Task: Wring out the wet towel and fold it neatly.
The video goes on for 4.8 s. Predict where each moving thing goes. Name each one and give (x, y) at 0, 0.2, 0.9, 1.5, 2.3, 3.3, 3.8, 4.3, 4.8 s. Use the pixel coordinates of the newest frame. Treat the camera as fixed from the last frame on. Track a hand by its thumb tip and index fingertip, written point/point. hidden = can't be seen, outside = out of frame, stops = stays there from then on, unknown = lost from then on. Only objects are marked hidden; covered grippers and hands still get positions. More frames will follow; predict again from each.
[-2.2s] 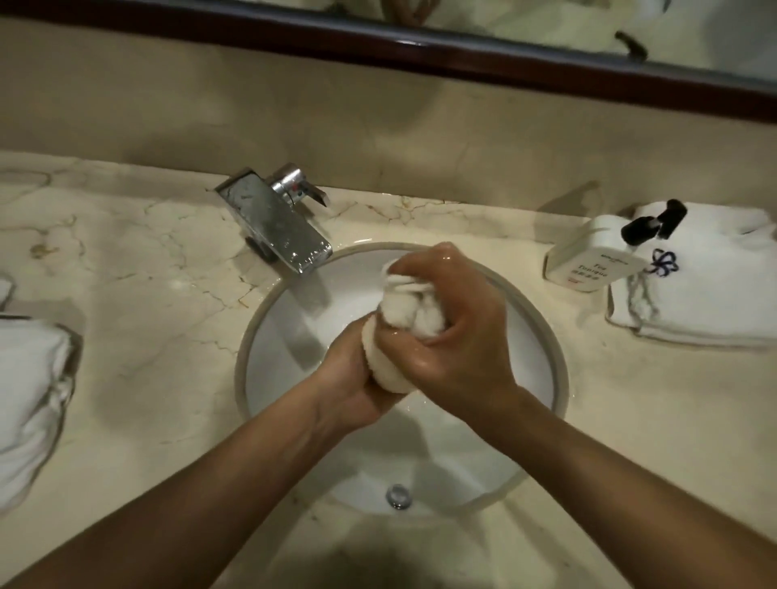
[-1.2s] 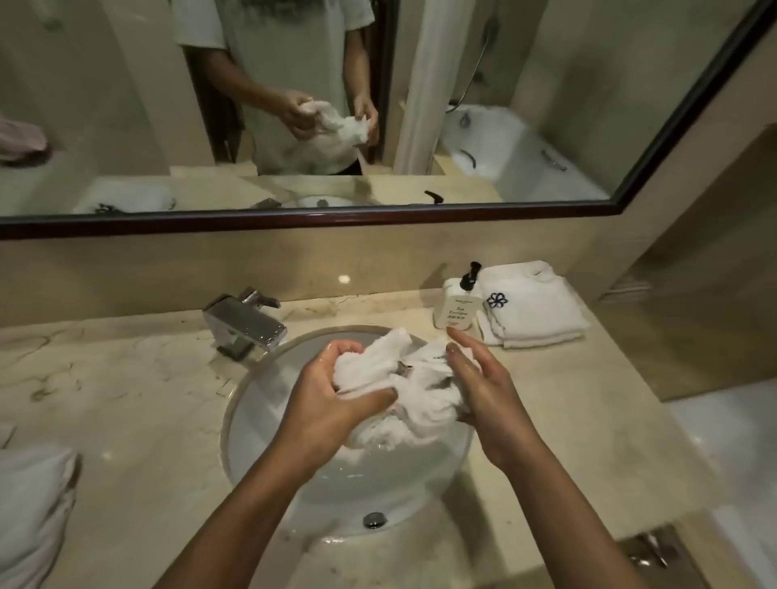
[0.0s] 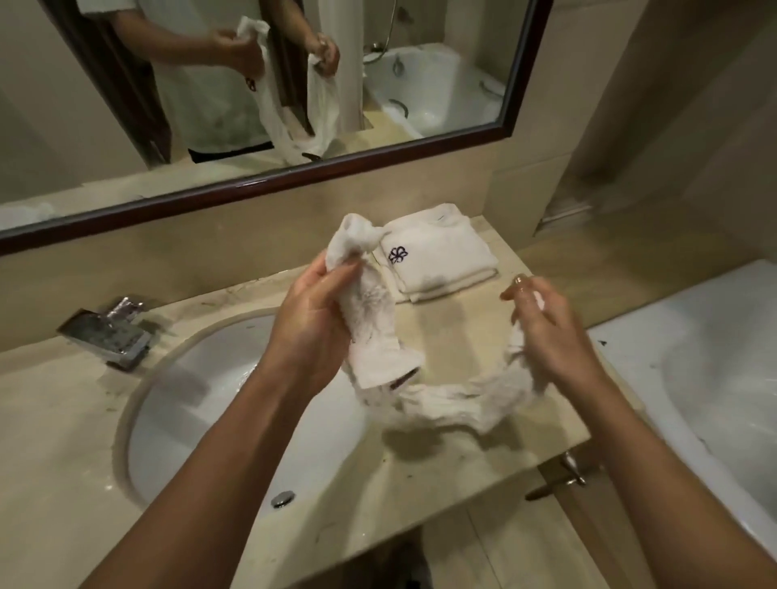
white towel with brown flower emblem: (419, 395) (438, 344) (465, 333) (459, 315) (470, 269) (459, 375) (452, 419) (443, 356) (447, 371)
left hand: (363, 264)/(376, 244) (416, 233)/(427, 214) (450, 285)/(439, 234) (428, 244)/(465, 225) (365, 154)/(381, 152) (397, 364)/(377, 353) (416, 377)/(424, 375) (423, 380)/(422, 378) (410, 317)/(412, 317)
right hand: (518, 278)/(502, 292) (498, 256)/(483, 262) (483, 288)/(453, 258) (495, 243)/(532, 198) (563, 224)/(575, 227) (537, 321)/(522, 325) (452, 378)/(454, 382) (487, 346)/(476, 350) (496, 310)/(489, 318)

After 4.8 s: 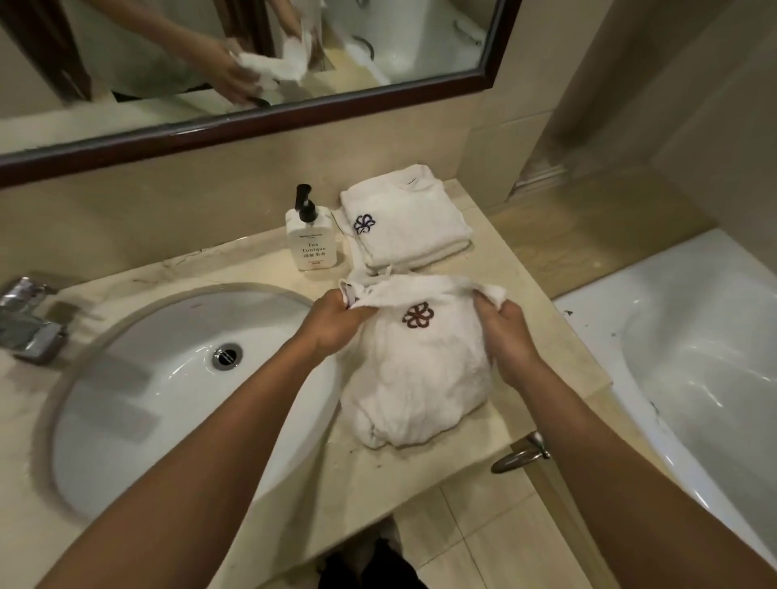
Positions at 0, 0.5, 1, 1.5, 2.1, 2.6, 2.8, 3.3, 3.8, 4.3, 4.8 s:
white towel with brown flower emblem: (419, 358) (403, 363) (408, 361) (406, 364) (410, 364) (382, 384) (377, 365) (385, 361) (363, 377) (349, 397) (364, 384)
left hand: (378, 300)/(381, 299) (377, 299)/(365, 303) (370, 317)/(365, 303) (367, 328)/(377, 288) (366, 352)/(381, 298) (354, 288)/(390, 288) (299, 273)/(326, 289) (286, 234)/(327, 258) (330, 296)/(338, 302) (334, 319)/(320, 246) (329, 325)/(316, 333)
right hand: (473, 291)/(465, 300) (411, 304)/(420, 298) (456, 319)/(463, 322) (468, 301)/(489, 297) (493, 274)/(503, 298) (365, 350)/(371, 294) (419, 315)/(423, 313) (435, 293)/(414, 282) (347, 307)/(379, 297) (320, 328)/(322, 309) (366, 298)/(352, 312)

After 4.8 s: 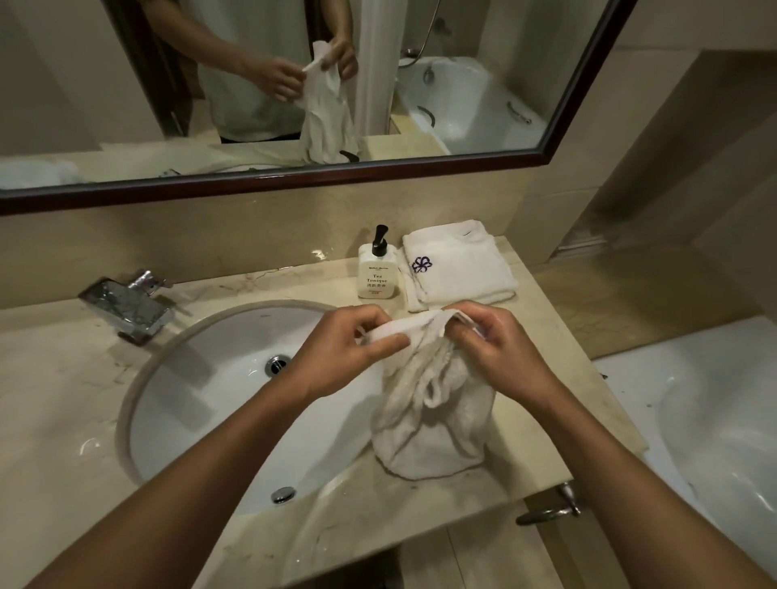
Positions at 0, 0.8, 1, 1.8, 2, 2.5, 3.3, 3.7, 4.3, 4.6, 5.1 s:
white towel with brown flower emblem: (431, 392) (433, 390) (433, 394) (426, 342) (417, 340) (410, 340) (408, 367) (405, 378) (419, 381) stops
left hand: (406, 339)/(393, 345) (418, 311)/(427, 304) (422, 335)/(427, 313) (322, 262)/(333, 261) (338, 264)/(322, 265) (321, 237)/(325, 254) (455, 304)/(442, 305) (445, 315)/(429, 288) (479, 322)/(460, 303) (458, 315)/(451, 306) (452, 300)/(440, 301)
right hand: (442, 320)/(431, 330) (401, 329)/(428, 343) (411, 326)/(412, 331) (515, 303)/(510, 314) (516, 298)/(519, 320) (497, 296)/(491, 306) (466, 278)/(458, 261) (417, 312)/(438, 304) (461, 308)/(472, 310) (464, 304)/(469, 306) (459, 299)/(487, 314)

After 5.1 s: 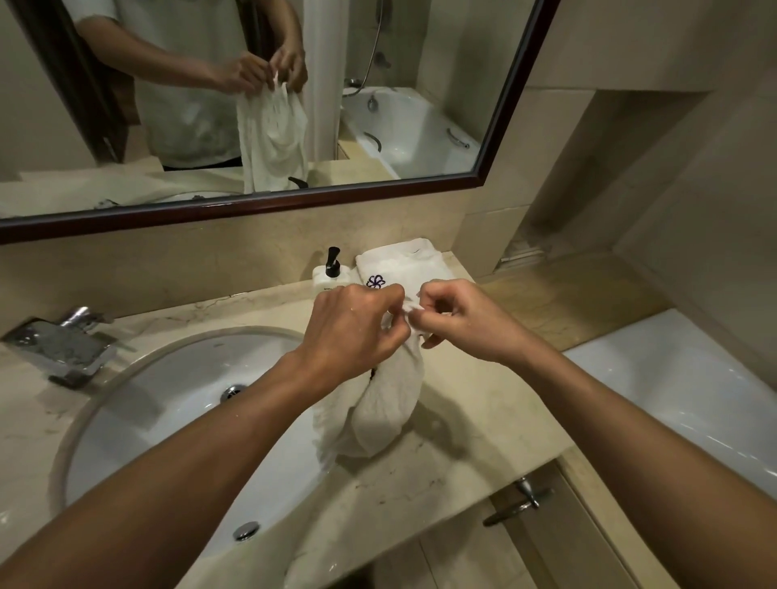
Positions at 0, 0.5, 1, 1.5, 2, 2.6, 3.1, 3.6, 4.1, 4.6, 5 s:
white towel with brown flower emblem: (380, 391) (380, 383) (380, 380) (372, 373) (377, 368) (398, 327) (396, 325) (412, 347) (365, 325) (330, 334) (323, 322)
left hand: (401, 314)/(390, 315) (403, 312)/(406, 286) (420, 308)/(413, 316) (396, 290)/(387, 302) (364, 323)/(354, 291) (289, 282)/(276, 291) (288, 230)/(283, 248) (467, 298)/(465, 248) (401, 239)/(411, 249) (272, 229)/(280, 234) (293, 209)/(303, 213)
right hand: (408, 312)/(433, 323) (438, 313)/(453, 306) (445, 324)/(453, 318) (424, 326)/(435, 323) (488, 298)/(461, 299) (554, 284)/(543, 288) (572, 254)/(552, 255) (440, 235)/(442, 227) (384, 385)/(372, 387) (417, 352)/(423, 352) (414, 327)/(412, 341)

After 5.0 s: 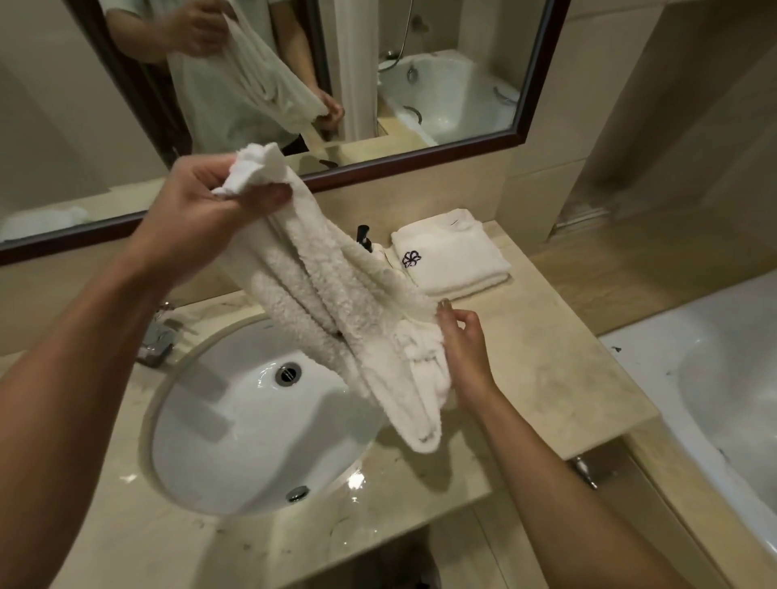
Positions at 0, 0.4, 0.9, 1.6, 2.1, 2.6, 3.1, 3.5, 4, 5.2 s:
white towel with brown flower emblem: (340, 298) (340, 282) (377, 322) (428, 317) (432, 319) (433, 327) (429, 279) (429, 282) (471, 273) (476, 341)
left hand: (288, 185)/(297, 188) (333, 183)/(342, 175) (316, 204)/(322, 174) (332, 228)/(348, 225) (375, 245)/(363, 224) (357, 243)/(351, 245) (417, 135)/(416, 158) (431, 184)/(454, 177) (452, 281)/(465, 273) (351, 310)/(348, 308)
right hand: (442, 301)/(443, 315) (387, 303)/(410, 249) (459, 223)/(442, 224) (555, 249)/(533, 228) (539, 196)/(534, 215) (549, 217)/(539, 239) (474, 177)/(455, 195) (486, 156)/(463, 176) (487, 169)/(468, 185) (518, 183)/(524, 204)

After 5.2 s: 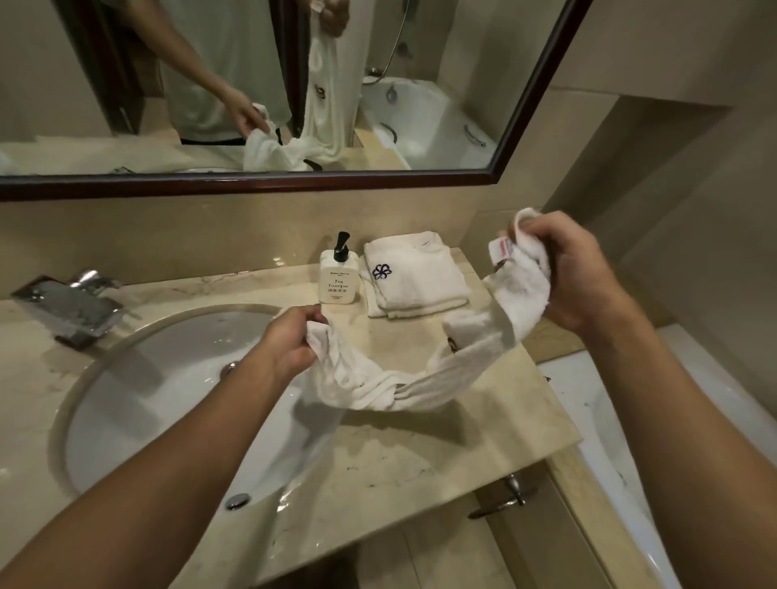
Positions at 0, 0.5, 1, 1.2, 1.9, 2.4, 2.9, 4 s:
white towel with brown flower emblem: (452, 358) (448, 406) (435, 397) (440, 397) (424, 392) (398, 397) (398, 396) (405, 382)
left hand: (325, 314)/(325, 312) (396, 357)/(401, 350) (397, 349)/(387, 352) (427, 355)/(424, 332) (391, 414)/(388, 419) (373, 389)/(380, 389) (345, 351)/(364, 363) (390, 325)/(378, 329)
right hand: (514, 222)/(518, 242) (472, 305)/(488, 314) (442, 325)/(450, 335) (462, 332)/(469, 344) (450, 335)/(446, 347) (377, 359)/(367, 369) (386, 348)/(373, 359) (399, 297)/(384, 302)

